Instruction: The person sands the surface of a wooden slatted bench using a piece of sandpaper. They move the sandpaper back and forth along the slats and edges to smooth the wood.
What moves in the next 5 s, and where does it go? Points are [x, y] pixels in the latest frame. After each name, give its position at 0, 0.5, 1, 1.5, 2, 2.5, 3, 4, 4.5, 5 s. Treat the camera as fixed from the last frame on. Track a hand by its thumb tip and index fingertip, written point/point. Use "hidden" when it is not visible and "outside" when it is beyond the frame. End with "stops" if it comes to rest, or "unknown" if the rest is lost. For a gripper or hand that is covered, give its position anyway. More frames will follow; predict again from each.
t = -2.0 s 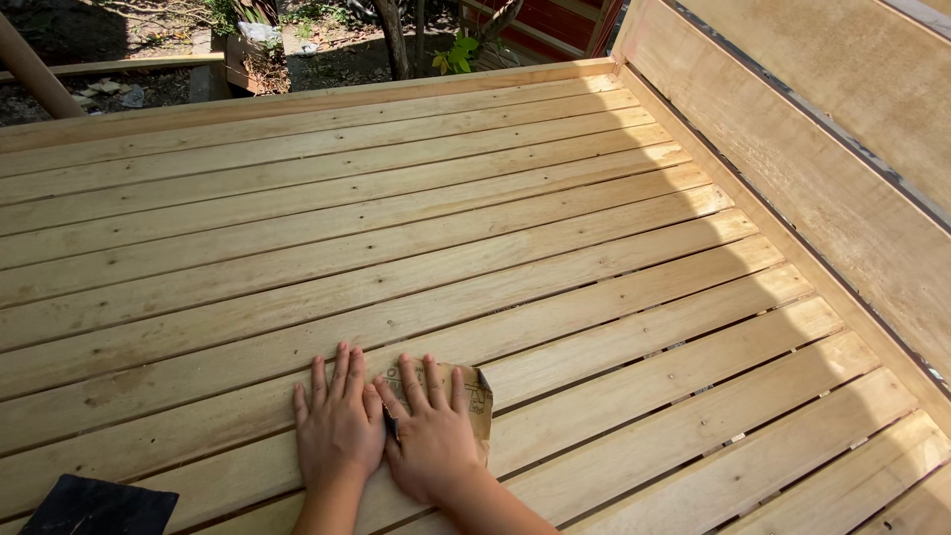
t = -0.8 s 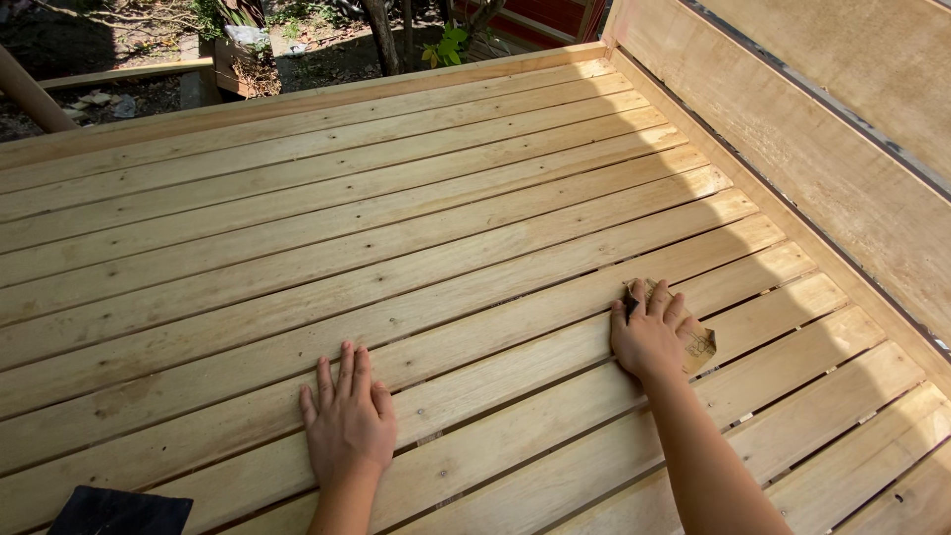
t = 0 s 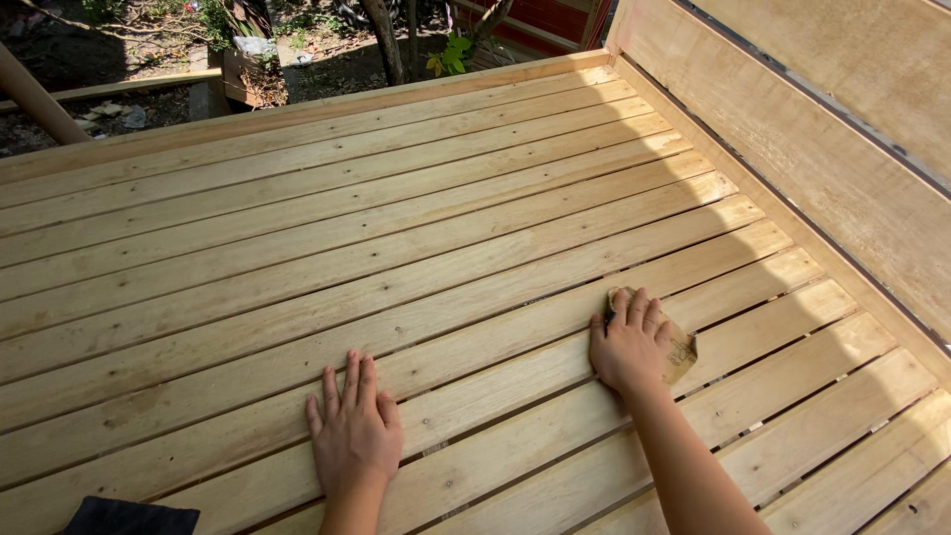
worn crumpled sandpaper sheet: [651, 334] [623, 353] [467, 436] [624, 365] [645, 359] [462, 422] [620, 368] [495, 441] [643, 391] [635, 376]
left hand: [384, 390]/[360, 354] [382, 392]/[363, 353] [381, 390]/[362, 353] [385, 389]/[364, 353] [385, 391]/[364, 354] [381, 387]/[363, 350] [388, 390]/[366, 354] [421, 413]/[377, 369] [412, 443]/[377, 401] [408, 439]/[376, 396]
right hand: [590, 312]/[620, 285] [566, 341]/[584, 306] [420, 440]/[439, 389] [566, 344]/[590, 317] [590, 343]/[594, 319] [413, 440]/[416, 394] [563, 350]/[577, 324] [463, 469]/[458, 434] [588, 388]/[588, 364] [590, 387]/[600, 360]

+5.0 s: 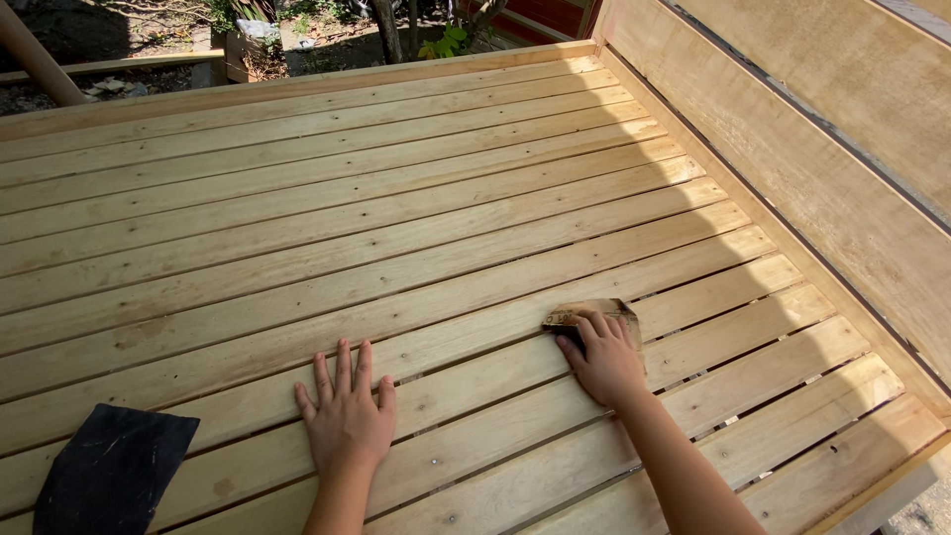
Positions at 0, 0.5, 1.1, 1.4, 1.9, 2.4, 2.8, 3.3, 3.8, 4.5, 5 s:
worn crumpled sandpaper sheet: [597, 333] [453, 375] [491, 356] [557, 329] [467, 362] [601, 317] [607, 312] [630, 304] [513, 344] [576, 322] [605, 310]
right hand: [556, 341]/[567, 320] [422, 419]/[421, 387] [463, 382]/[464, 361] [538, 353]/[542, 333] [447, 396]/[445, 375] [593, 333]/[586, 312] [615, 334]/[595, 308] [608, 331]/[595, 309] [492, 375]/[484, 355] [556, 346]/[548, 330] [583, 336]/[578, 316]

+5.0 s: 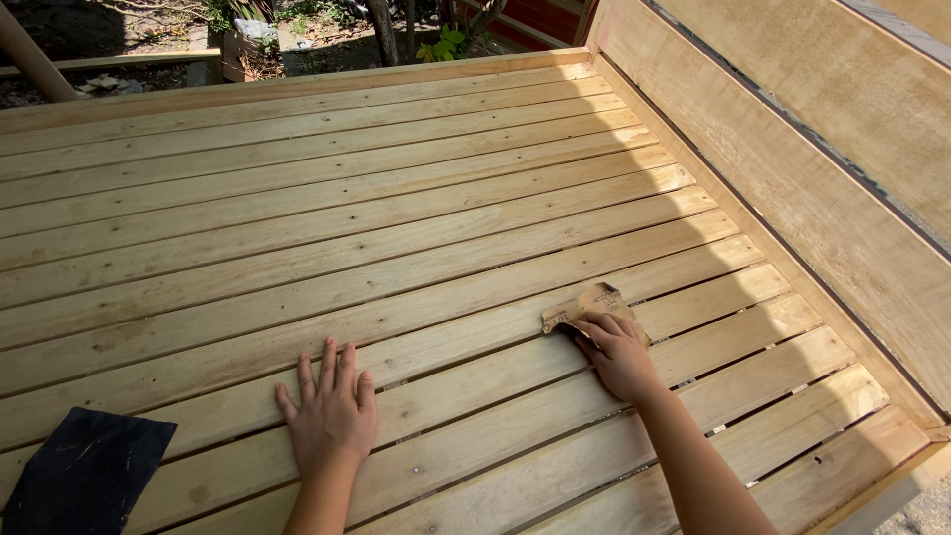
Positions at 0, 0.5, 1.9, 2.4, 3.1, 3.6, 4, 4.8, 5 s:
worn crumpled sandpaper sheet: [594, 317] [416, 420] [434, 436] [610, 398] [653, 398] [582, 422] [523, 436] [462, 491] [551, 472]
left hand: [367, 373]/[344, 344] [357, 381]/[352, 351] [376, 418]/[362, 381] [383, 436]/[366, 392] stops
right hand: [572, 342]/[567, 322] [425, 478]/[396, 449] [416, 505]/[390, 472] [561, 420]/[561, 378] [578, 379]/[601, 341] [526, 423]/[540, 376] [466, 441]/[483, 390] [416, 498]/[435, 436] [496, 467]/[519, 413]

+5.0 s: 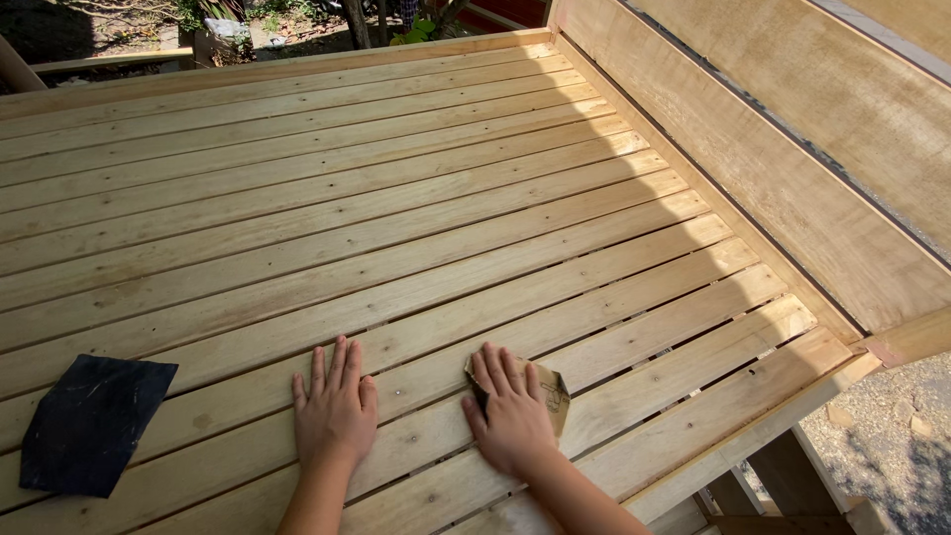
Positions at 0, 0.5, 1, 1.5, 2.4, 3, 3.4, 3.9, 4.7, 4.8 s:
worn crumpled sandpaper sheet: [520, 394] [475, 428] [658, 370] [524, 438] [693, 380] [667, 385] [484, 449] [595, 422] [562, 519] outside
left hand: [368, 376]/[351, 340] [380, 378]/[354, 341] [392, 404]/[365, 364] [398, 409]/[374, 366] [430, 434]/[400, 393] [448, 438]/[423, 394] [438, 427]/[425, 390] [463, 446]/[443, 397] stops
right hand: [472, 394]/[490, 345] [428, 430]/[449, 378] [590, 342]/[613, 315] [467, 429]/[490, 381] [621, 359]/[645, 332] [603, 372]/[622, 339] [441, 466]/[444, 409] [599, 453]/[589, 391] outside/[500, 501] outside/[484, 529]

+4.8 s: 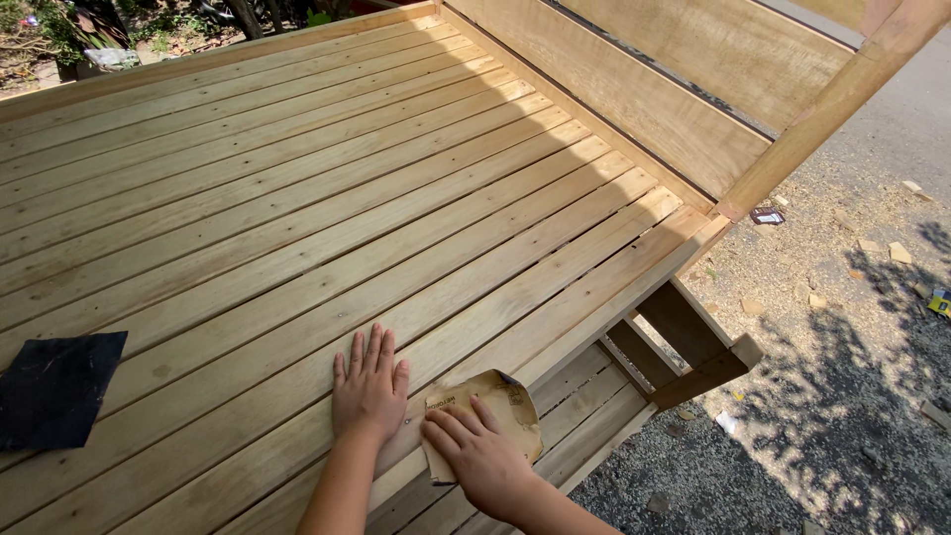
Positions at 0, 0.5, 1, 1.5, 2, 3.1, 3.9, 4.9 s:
worn crumpled sandpaper sheet: [483, 425] [509, 415] [590, 335] [560, 357] [479, 414] [421, 339] [262, 372] [253, 383]
flatter black sandpaper sheet with tan back: [55, 391] [55, 391] [55, 391] [55, 391] [55, 391] [55, 391] [101, 369] [491, 423]
left hand: [406, 362]/[387, 328] [402, 383]/[382, 350] [403, 386]/[386, 351] [395, 391]/[388, 360] [397, 396]/[387, 363] [273, 397]/[251, 370] [84, 392]/[72, 391] [404, 377]/[392, 351]
right hand: [469, 447]/[439, 415] [478, 426]/[465, 401] [568, 347]/[553, 320] [551, 377]/[520, 353] [485, 436]/[457, 409] [441, 317]/[413, 321] [253, 428]/[253, 359] [501, 437]/[467, 404]

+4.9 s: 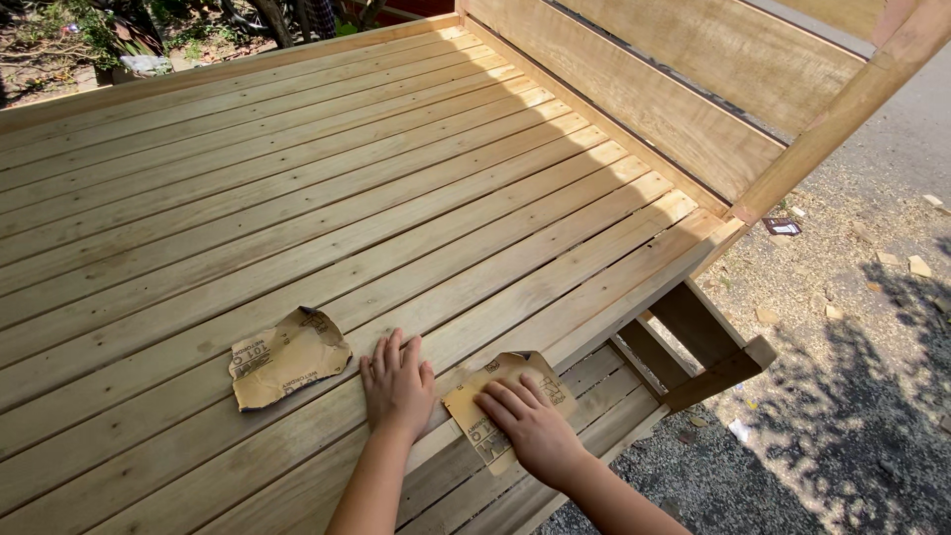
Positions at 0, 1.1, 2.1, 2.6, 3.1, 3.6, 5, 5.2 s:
flatter black sandpaper sheet with tan back: [508, 409] [606, 328] [485, 420] [614, 322] [581, 345] [519, 401] [683, 276] [625, 328]
left hand: [425, 365]/[414, 340] [431, 355]/[422, 330] [437, 347]/[431, 326] [439, 342]/[433, 324] [450, 337]/[444, 321] [470, 331]/[463, 307] [575, 308]/[572, 281] [593, 301]/[590, 277]
right hand: [517, 424]/[486, 391] [590, 345]/[577, 324] [470, 440]/[451, 415] [599, 339]/[583, 319] [570, 362]/[550, 343] [505, 416]/[487, 391] [673, 270]/[690, 274] [621, 316]/[640, 308]

